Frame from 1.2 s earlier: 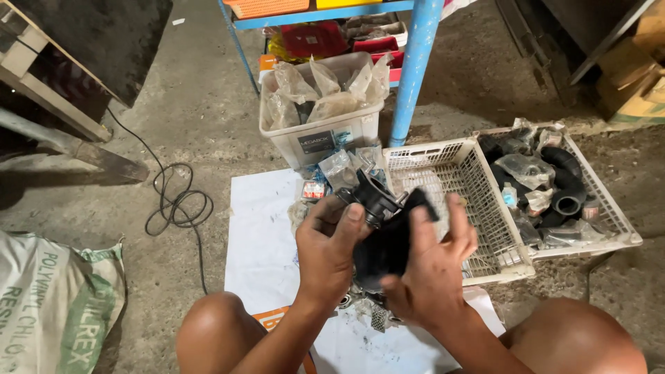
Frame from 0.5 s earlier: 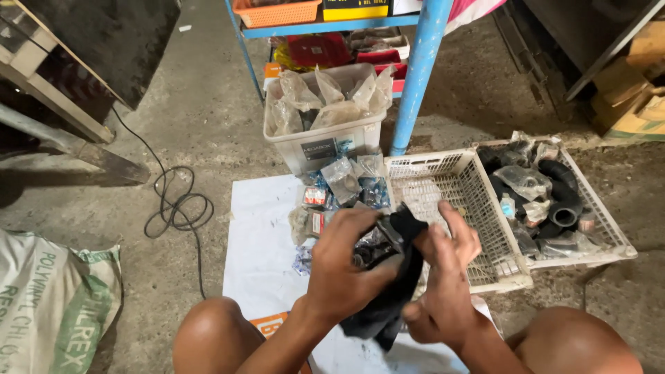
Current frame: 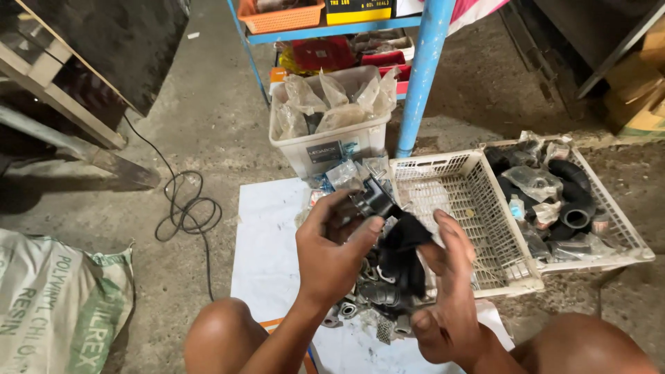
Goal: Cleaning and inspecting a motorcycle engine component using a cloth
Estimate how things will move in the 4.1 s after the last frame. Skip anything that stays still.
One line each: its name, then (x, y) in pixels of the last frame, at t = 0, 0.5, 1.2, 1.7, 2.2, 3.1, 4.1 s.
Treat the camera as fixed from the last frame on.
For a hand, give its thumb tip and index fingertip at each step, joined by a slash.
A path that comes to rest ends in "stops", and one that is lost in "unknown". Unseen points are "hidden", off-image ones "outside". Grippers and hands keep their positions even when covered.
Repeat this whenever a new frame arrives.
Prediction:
black intake manifold with metal flange: (368, 203) (364, 219) (383, 244) (365, 221) (380, 239) (357, 237) (379, 228)
black cloth: (405, 252) (397, 265) (406, 236) (414, 269) (415, 241) (384, 289) (418, 246)
left hand: (377, 228)/(360, 195) (337, 216)/(360, 218) (402, 267)/(380, 212) (385, 236)/(363, 196) (400, 247)/(380, 207) (374, 259)/(367, 205) (362, 223)/(380, 223)
right hand: (421, 310)/(441, 225) (407, 323)/(454, 248) (481, 252)/(418, 206) (483, 234)/(460, 230) (420, 292)/(439, 229) (387, 343)/(392, 272) (420, 274)/(462, 218)

